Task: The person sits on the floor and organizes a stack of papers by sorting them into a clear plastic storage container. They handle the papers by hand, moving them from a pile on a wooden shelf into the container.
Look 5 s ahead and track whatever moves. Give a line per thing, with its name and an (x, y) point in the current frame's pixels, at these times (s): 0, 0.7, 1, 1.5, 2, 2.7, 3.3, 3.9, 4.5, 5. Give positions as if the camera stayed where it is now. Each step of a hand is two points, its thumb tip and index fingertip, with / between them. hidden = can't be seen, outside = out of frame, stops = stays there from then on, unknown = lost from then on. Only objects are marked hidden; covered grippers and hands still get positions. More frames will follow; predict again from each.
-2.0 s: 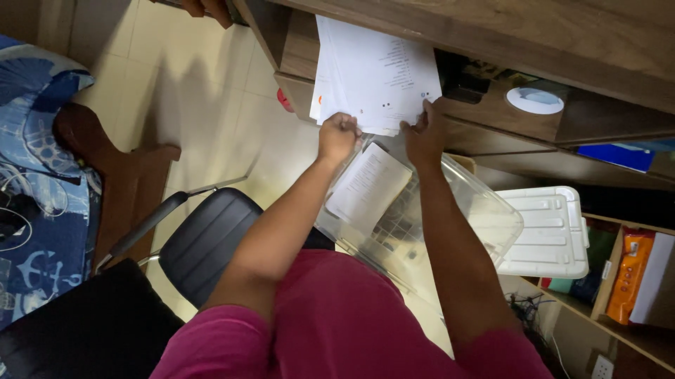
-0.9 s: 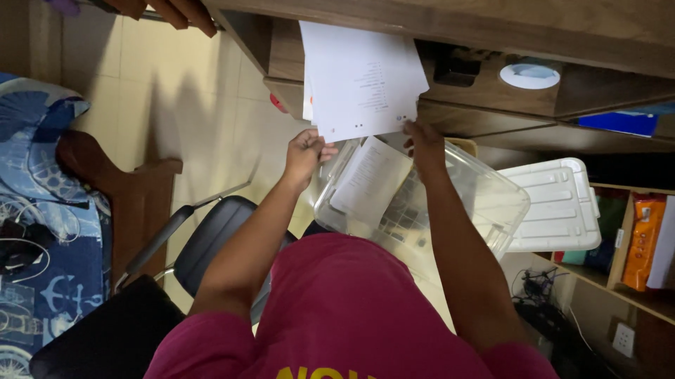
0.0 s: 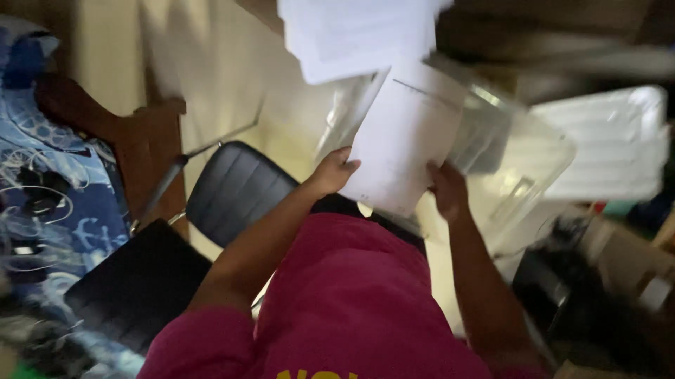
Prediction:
white sheet with punched holes: (404, 139) (387, 134) (386, 127) (414, 141) stops
densely printed document with black seal: (364, 32) (364, 32) (364, 32) (364, 32) (364, 32) (364, 32) (364, 32) (456, 56) (475, 88) (475, 145)
left hand: (360, 162)/(362, 153) (350, 162)/(331, 142) (351, 161)/(331, 141) (365, 149)/(364, 128) (382, 159)/(380, 131) (488, 142)/(499, 127) (485, 138)/(494, 122) (428, 127)/(435, 114) (425, 145)/(407, 146) (447, 137)/(448, 134)
right hand: (430, 167)/(426, 163) (397, 147)/(405, 141) (389, 146)/(410, 137) (434, 121)/(436, 113) (420, 115)/(442, 106) (473, 175)/(486, 170) (487, 168)/(494, 159) (482, 84)/(535, 77) (500, 131)/(500, 128) (458, 208)/(459, 199)

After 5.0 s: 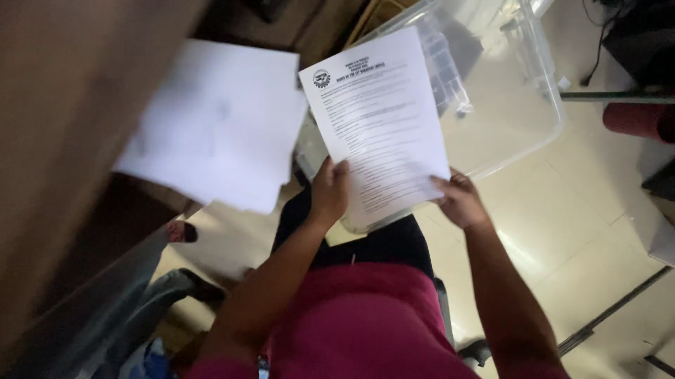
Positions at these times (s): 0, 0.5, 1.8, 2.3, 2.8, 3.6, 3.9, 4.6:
densely printed document with black seal: (378, 128) (371, 147) (339, 331) (339, 331) (339, 331) (339, 331) (339, 331) hidden
white form with gray bar: (216, 121) (216, 121) (235, 145) (277, 170) (373, 193) (393, 173) (377, 158) (374, 161)
left hand: (346, 164)/(348, 153) (345, 167)/(339, 160) (294, 253)/(291, 252) (313, 266)/(335, 227) (364, 211)/(370, 192) (352, 190)/(348, 173) (323, 196)/(319, 182) (324, 197)/(319, 186)
right hand: (440, 180)/(434, 166) (387, 137)/(389, 135) (289, 212)/(264, 176) (366, 216)/(335, 211) (414, 259)/(430, 224) (415, 182)/(423, 165) (393, 156)/(398, 143) (383, 157)/(392, 141)

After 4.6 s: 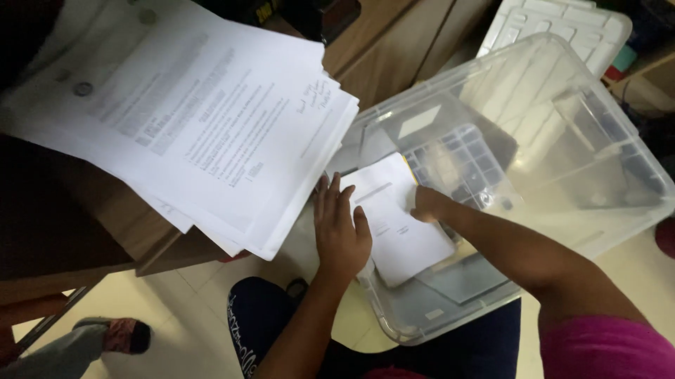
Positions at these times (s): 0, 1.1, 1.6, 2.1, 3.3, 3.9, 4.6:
white form with gray bar: (399, 219) (437, 225) (437, 225) (437, 225) hidden hidden hidden
letter with two logos and handwritten note: (195, 121) (223, 63) (283, 60) (475, 141) (397, 219) (421, 260) (421, 260)
left hand: (357, 208)/(351, 187) (318, 152)/(282, 116) (328, 166)/(297, 137) (407, 187)/(398, 167) (351, 218)/(348, 197) (375, 216)/(361, 198) (312, 208)/(273, 180)
right hand: (411, 212)/(422, 195) (325, 36)/outside (375, 29)/(377, 19) (536, 167)/(533, 161) (405, 221)/(416, 207) (407, 179)/(406, 177) (293, 93)/(297, 35)

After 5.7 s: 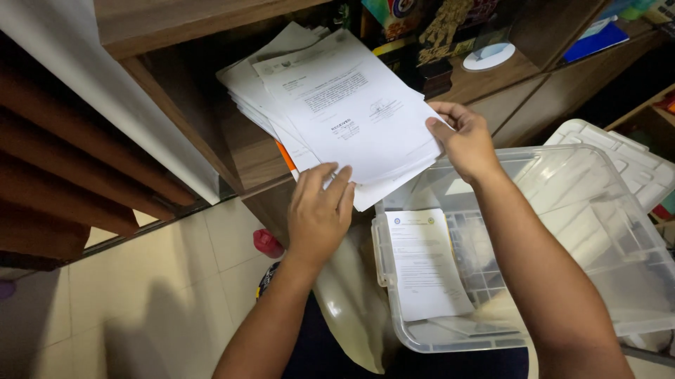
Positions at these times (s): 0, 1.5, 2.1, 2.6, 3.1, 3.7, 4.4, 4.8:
letter stamped RECEIVED: (348, 111) (352, 127) (370, 137) (544, 206) (445, 246) (452, 207) (465, 134) (465, 134)
lightly printed white sheet: hidden hidden (334, 139) (334, 139) (334, 139) (334, 139) (310, 140) (316, 149)
left hand: (352, 185)/(346, 165) (285, 102)/(258, 78) (301, 118)/(311, 108) (418, 209)/(440, 206) (403, 282)/(414, 270) (448, 280)/(451, 258) (281, 148)/(267, 138) (229, 134)/(229, 141)
right hand: (429, 119)/(427, 108) (391, 124)/(391, 109) (394, 125)/(396, 108) (612, 197)/(611, 190) (461, 266)/(459, 268) (425, 246)/(437, 248) (419, 274)/(418, 267) (328, 185)/(333, 161)

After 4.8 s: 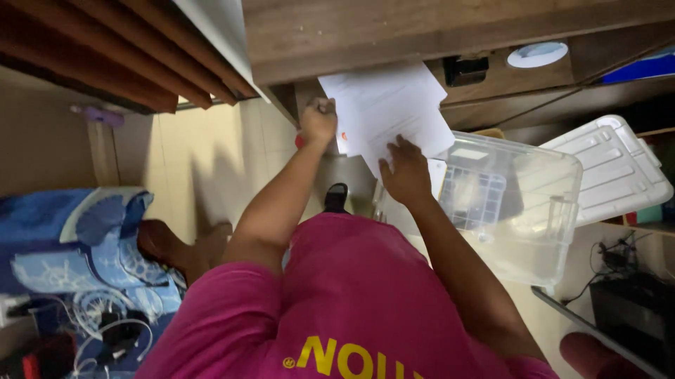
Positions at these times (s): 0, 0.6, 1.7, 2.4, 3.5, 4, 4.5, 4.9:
lightly printed white sheet: (388, 111) (394, 120) (371, 231) (354, 188) (323, 294) stops
letter with blue and yellow seals and blue stamp: hidden hidden (323, 175) (323, 175) (323, 175) (323, 175) (325, 172) (339, 203)
left hand: (329, 101)/(328, 104) (337, 114)/(332, 118) (355, 238)/(345, 242) (353, 228)/(350, 231) (335, 233)/(311, 219) (302, 208)/(304, 208) (311, 182)/(305, 186) (315, 220)/(312, 224)
right hand: (383, 161)/(390, 144) (402, 175)/(410, 156) (409, 233)/(400, 231) (378, 218)/(377, 215) (402, 223)/(408, 217) (391, 220)/(391, 210) (380, 190)/(387, 198) (392, 217)/(397, 206)

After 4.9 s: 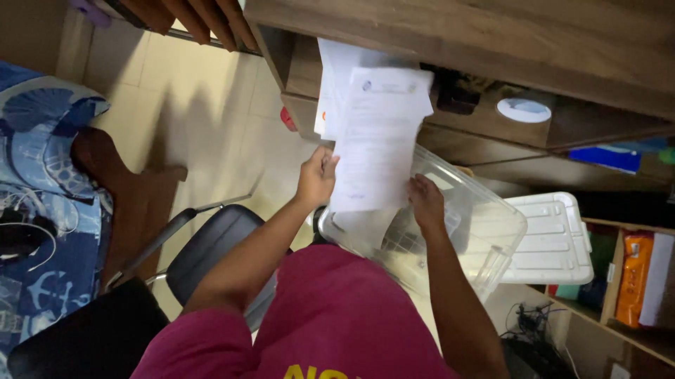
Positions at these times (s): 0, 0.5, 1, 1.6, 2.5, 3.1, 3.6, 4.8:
letter with blue and yellow seals and blue stamp: (380, 139) (400, 220) (405, 259) (370, 240) (336, 190) (368, 190) (426, 217) (380, 182)
white printed sheet: hidden hidden hidden hidden hidden (367, 142) (360, 119) (307, 114)
left hand: (335, 158)/(329, 162) (364, 205)/(369, 200) (361, 227)/(370, 213) (353, 228)/(358, 219) (334, 195)/(340, 182) (342, 190)/(348, 192) (332, 92)/(327, 90) (340, 188)/(332, 170)
right hand: (410, 184)/(415, 176) (422, 222)/(428, 210) (410, 224)/(424, 199) (372, 210)/(392, 178) (377, 188)/(370, 176) (426, 163)/(423, 160) (476, 197)/(477, 197) (392, 211)/(394, 206)

